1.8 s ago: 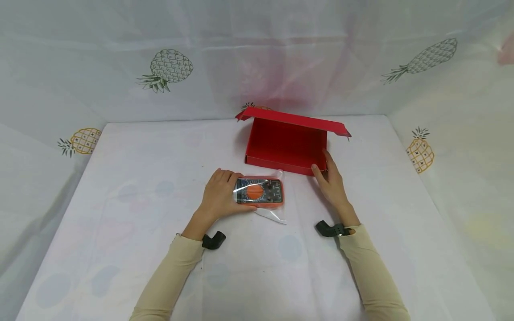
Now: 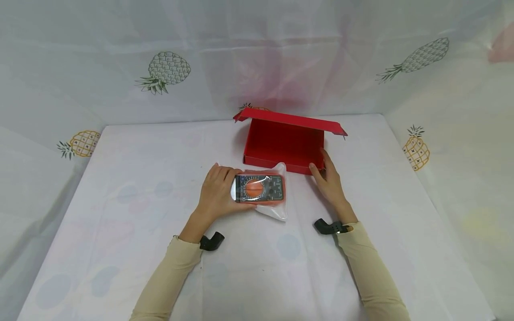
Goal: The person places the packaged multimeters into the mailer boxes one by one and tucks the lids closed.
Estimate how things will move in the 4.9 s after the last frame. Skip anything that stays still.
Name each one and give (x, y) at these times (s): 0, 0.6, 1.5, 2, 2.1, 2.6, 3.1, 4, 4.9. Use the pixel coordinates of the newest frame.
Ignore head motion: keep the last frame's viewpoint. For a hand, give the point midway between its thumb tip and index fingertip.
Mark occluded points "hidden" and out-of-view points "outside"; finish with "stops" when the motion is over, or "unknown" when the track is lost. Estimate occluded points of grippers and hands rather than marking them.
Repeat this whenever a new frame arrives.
orange multimeter in clear plastic bag: (253, 189) (253, 186) (258, 180) (261, 174) (261, 173) (263, 173) (265, 171) (267, 168) (268, 163)
left hand: (247, 189) (248, 187) (251, 181) (254, 175) (254, 174) (256, 175) (258, 172) (261, 168) (263, 164)

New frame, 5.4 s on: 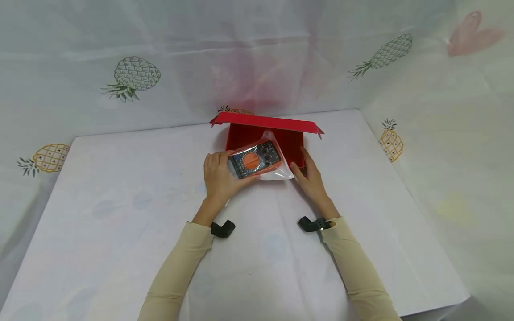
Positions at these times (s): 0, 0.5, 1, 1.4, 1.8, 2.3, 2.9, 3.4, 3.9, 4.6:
orange multimeter in clear plastic bag: (251, 162) (255, 162) (258, 159) (261, 158) (261, 157) (261, 157) (263, 154) stops
left hand: (245, 163) (250, 163) (253, 160) (255, 159) (256, 158) (257, 158) (259, 153) stops

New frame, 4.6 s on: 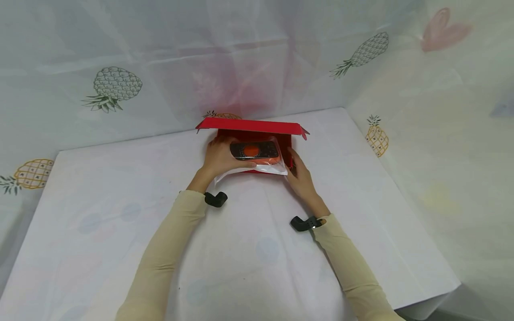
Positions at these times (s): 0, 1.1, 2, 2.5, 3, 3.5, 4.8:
orange multimeter in clear plastic bag: (251, 153) (252, 152) (253, 146) (254, 145) (256, 146) (260, 146) (262, 145)
left hand: (248, 153) (249, 150) (251, 142) (252, 139) (254, 141) (260, 141) (259, 139)

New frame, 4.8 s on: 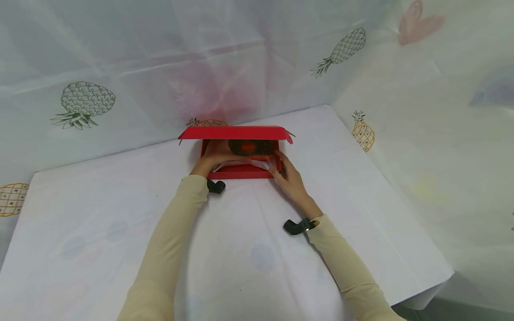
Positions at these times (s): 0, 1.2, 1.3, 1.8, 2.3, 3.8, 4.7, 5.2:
left hand: (244, 143) (243, 143) (243, 143) (242, 143) (244, 143) (233, 150) (218, 164) (192, 161)

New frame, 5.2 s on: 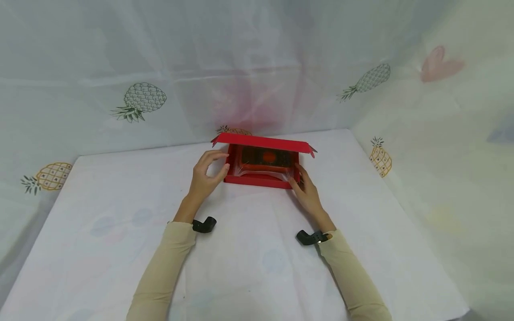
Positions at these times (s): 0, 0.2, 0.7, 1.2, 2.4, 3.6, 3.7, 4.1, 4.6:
red cardboard mailer box: (263, 161) (263, 161) (263, 161) (263, 161) (263, 159) (264, 154) (264, 153) stops
left hand: (227, 161) (217, 160) (195, 148) (193, 139) (221, 138) (224, 124) (224, 122) (225, 116) (227, 112)
right hand: (295, 172) (295, 172) (300, 171) (324, 160) (312, 147) (314, 135) (314, 133) (312, 127) (311, 120)

